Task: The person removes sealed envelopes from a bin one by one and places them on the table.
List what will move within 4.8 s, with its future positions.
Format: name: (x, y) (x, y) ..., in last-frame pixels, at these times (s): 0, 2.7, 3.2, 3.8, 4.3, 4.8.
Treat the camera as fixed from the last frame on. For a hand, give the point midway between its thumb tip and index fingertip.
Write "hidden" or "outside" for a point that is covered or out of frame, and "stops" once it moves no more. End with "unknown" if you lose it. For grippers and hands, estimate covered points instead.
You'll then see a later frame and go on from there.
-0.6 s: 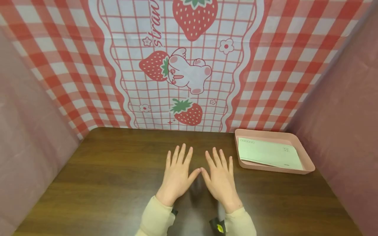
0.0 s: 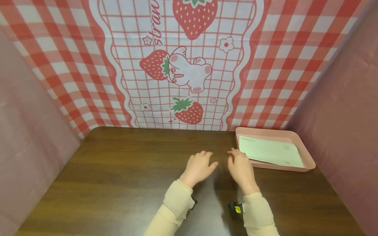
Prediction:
pink plastic tray: (275, 149) (270, 151) (268, 152) (264, 153) (260, 155) (259, 157)
left hand: (218, 157) (242, 158) (240, 157) (238, 161) (235, 163) (231, 166)
right hand: (231, 152) (287, 167) stops

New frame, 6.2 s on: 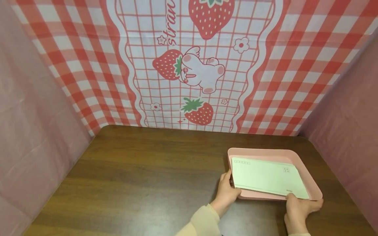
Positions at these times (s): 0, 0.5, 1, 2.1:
pink plastic tray: (273, 174) (273, 179) (270, 182) (266, 189)
left hand: (237, 180) (235, 183) (232, 187) (225, 192)
right hand: (309, 197) (307, 205) (306, 209) (302, 218)

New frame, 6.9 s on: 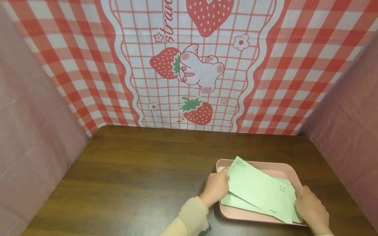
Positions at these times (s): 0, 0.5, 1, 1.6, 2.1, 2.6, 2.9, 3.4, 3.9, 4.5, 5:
pale green envelope: (260, 189) (258, 185) (246, 172) (239, 163) (235, 162) (218, 150) (210, 145) (199, 143) (193, 141) stops
left hand: (232, 173) (231, 171) (221, 167) (215, 169) (208, 163) (193, 154) (187, 152) (178, 149) (173, 147) (171, 144) (167, 144)

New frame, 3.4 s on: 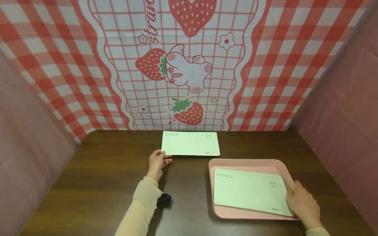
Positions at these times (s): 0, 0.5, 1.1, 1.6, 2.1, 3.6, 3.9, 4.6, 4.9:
pale green envelope: (190, 144) (184, 142) (182, 141) stops
left hand: (169, 151) (165, 149) (162, 146) (159, 146) (174, 141) (228, 191) (230, 190) (228, 191) (225, 182)

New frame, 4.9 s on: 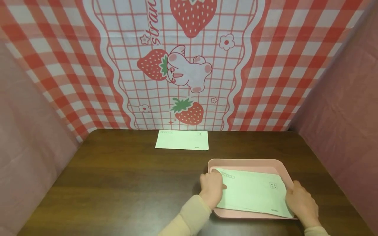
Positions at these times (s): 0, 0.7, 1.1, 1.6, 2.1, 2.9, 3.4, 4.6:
pale green envelope: (251, 191) (245, 180) (248, 175) (244, 172) (233, 156) (203, 151) (179, 147) (179, 160)
left hand: (224, 181) (221, 175) (222, 171) (219, 166) (205, 162) (172, 153) (153, 146) (154, 156)

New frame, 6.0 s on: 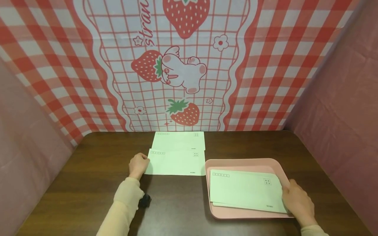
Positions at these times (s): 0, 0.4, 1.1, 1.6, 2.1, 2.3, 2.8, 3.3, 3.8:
left hand: (151, 158) (151, 160) (159, 161) (180, 162) (215, 175) (223, 183) stops

